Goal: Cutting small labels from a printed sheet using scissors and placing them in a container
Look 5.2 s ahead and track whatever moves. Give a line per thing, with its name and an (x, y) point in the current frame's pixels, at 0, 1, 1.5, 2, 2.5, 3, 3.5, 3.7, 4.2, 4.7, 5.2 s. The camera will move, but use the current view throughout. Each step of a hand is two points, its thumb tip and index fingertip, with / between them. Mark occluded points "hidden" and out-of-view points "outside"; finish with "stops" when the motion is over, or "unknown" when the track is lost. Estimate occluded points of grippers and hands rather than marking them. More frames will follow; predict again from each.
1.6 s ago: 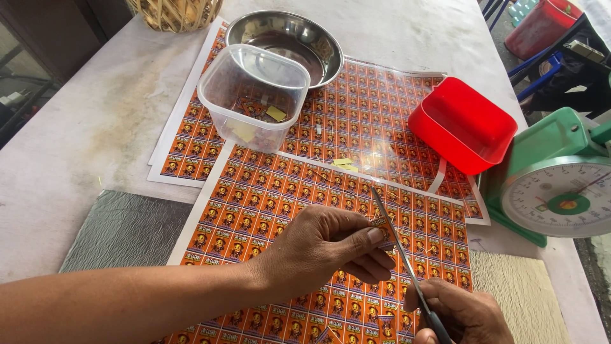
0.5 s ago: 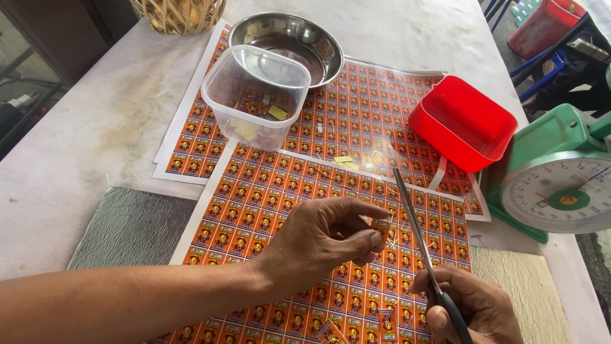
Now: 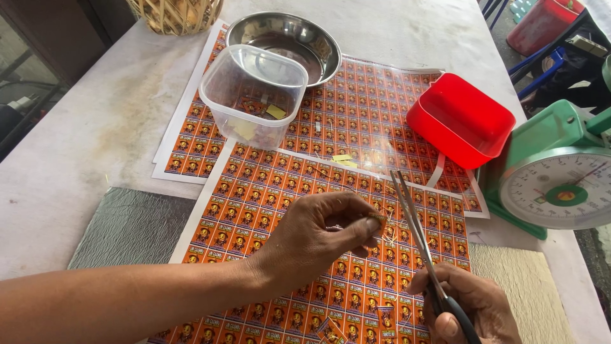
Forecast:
black-handled scissors: (431, 270) (440, 273) (448, 261) (445, 265) (443, 266) (440, 274) (439, 276) (440, 275) (442, 270) (438, 275) (445, 266)
small orange label: hidden hidden hidden hidden hidden (401, 310) (390, 324) (388, 342) outside (394, 321) (395, 281)
printed sheet of orange labels: (326, 259) (326, 259) (326, 259) (326, 259) (326, 259) (326, 259) (326, 259) (318, 265) (312, 275) (312, 264) (312, 264)
left hand: (380, 226)/(385, 228) (271, 64)/(272, 48) outside outside outside (398, 324)/(361, 315) (384, 329)/(360, 332) (377, 335)/outside outside outside (386, 286)/(388, 290)
right hand: (437, 312)/(409, 294) (446, 303)/(415, 286) (460, 291)/(422, 274) (455, 291)/(419, 277) (454, 297)/(418, 280) (455, 302)/(413, 284) (459, 309)/(414, 287) (461, 308)/(415, 286) (459, 299)/(417, 283) (447, 303)/(413, 287) (456, 291)/(419, 282)

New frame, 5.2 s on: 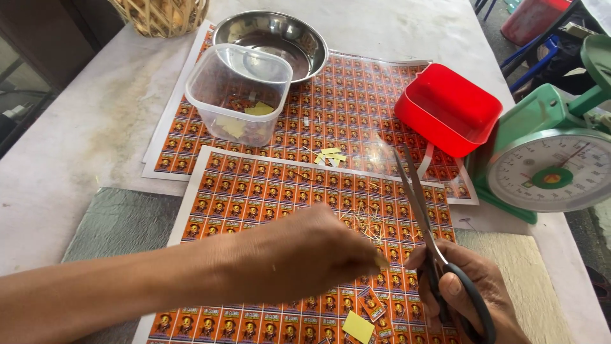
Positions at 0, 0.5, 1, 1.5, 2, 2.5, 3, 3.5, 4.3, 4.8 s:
black-handled scissors: (432, 248) (427, 250) (428, 261) (418, 260) (434, 248) (423, 245) (414, 256) (412, 258) stops
small orange label: (379, 263) (380, 201) (370, 202) (363, 207) (369, 214) (366, 207) stops
left hand: (370, 268)/(373, 272) (385, 212)/(391, 222) (376, 211)/(380, 210) (375, 212)/(358, 227) (379, 222)/(374, 234) (374, 215)/(374, 230) (377, 212)/(381, 228) (377, 211)/(387, 229) stops
right hand: (442, 272)/(409, 266) (433, 275)/(403, 264) (416, 294)/(402, 264) (418, 290)/(397, 267) (434, 280)/(412, 256) (432, 278)/(403, 259) (419, 290)/(396, 273) (417, 292)/(395, 275) (413, 290)/(394, 276) (411, 291)/(394, 278)

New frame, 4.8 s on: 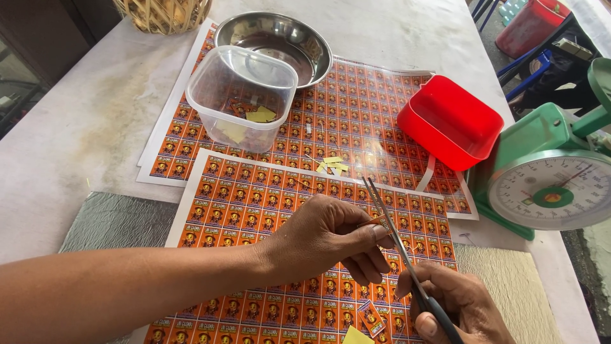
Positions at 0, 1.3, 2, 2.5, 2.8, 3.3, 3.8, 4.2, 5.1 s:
small orange label: (376, 222) (376, 222) (376, 223) (376, 223) (375, 223) (380, 223) (377, 219) (371, 238) (375, 232)
left hand: (383, 232)/(394, 251) (384, 232)/(394, 252) (385, 232)/(393, 252) (385, 233)/(393, 251) (385, 233)/(394, 251) (383, 231)/(400, 227) (382, 233)/(382, 223) (369, 248)/(373, 247) (379, 242)/(379, 240)

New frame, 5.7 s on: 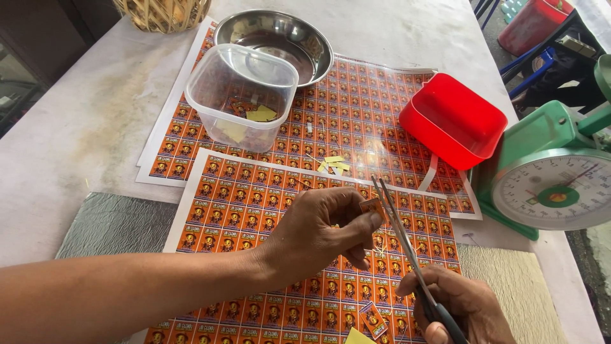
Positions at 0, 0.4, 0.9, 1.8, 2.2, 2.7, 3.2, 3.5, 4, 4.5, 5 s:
left hand: (381, 219)/(371, 236) (385, 227)/(378, 248) (385, 229)/(392, 245) stops

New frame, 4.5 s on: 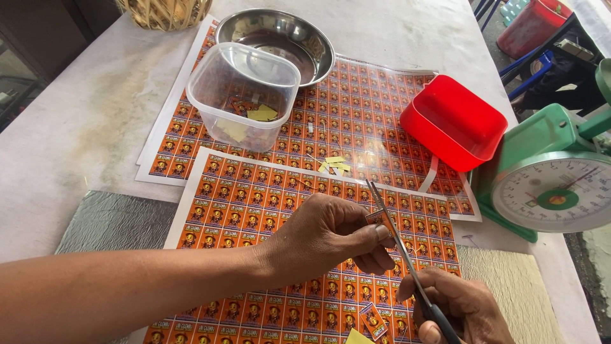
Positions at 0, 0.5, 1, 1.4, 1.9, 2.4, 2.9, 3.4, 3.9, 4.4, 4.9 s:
black-handled scissors: (415, 281) (416, 281) (416, 280) (416, 281) (417, 281) (416, 281) (416, 281) (428, 277) (426, 280) (420, 279) (415, 282)
left hand: (388, 233)/(394, 248) (388, 233)/(394, 247) (388, 233)/(396, 247) (388, 232)/(396, 246) (387, 231)/(395, 247) (387, 232)/(395, 248) (387, 234)/(394, 248) (382, 233)/(396, 232) (384, 233)/(400, 229) (384, 232)/(395, 244) (382, 236)/(383, 254)
right hand: (419, 320)/(398, 294) (417, 319)/(399, 294) (416, 316)/(401, 299) (415, 314)/(402, 300) (418, 318)/(404, 302) (413, 311)/(405, 305) (410, 312)/(407, 310) (430, 315)/(413, 286) (426, 314)/(404, 300) (422, 318)/(399, 296) (417, 321)/(399, 300)

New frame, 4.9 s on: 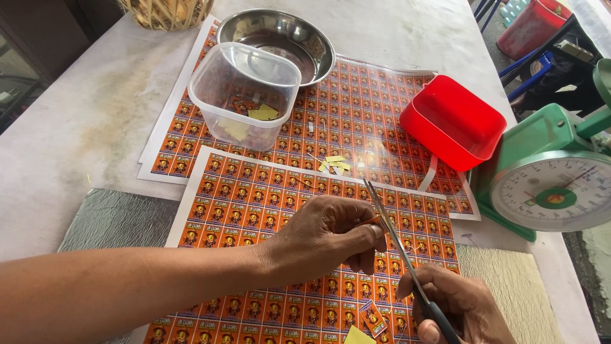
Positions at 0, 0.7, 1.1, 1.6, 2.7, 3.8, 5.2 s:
left hand: (381, 233)/(382, 250) (384, 236)/(383, 255) (385, 237)/(383, 255) (385, 238)/(382, 256) (383, 234)/(392, 250) stops

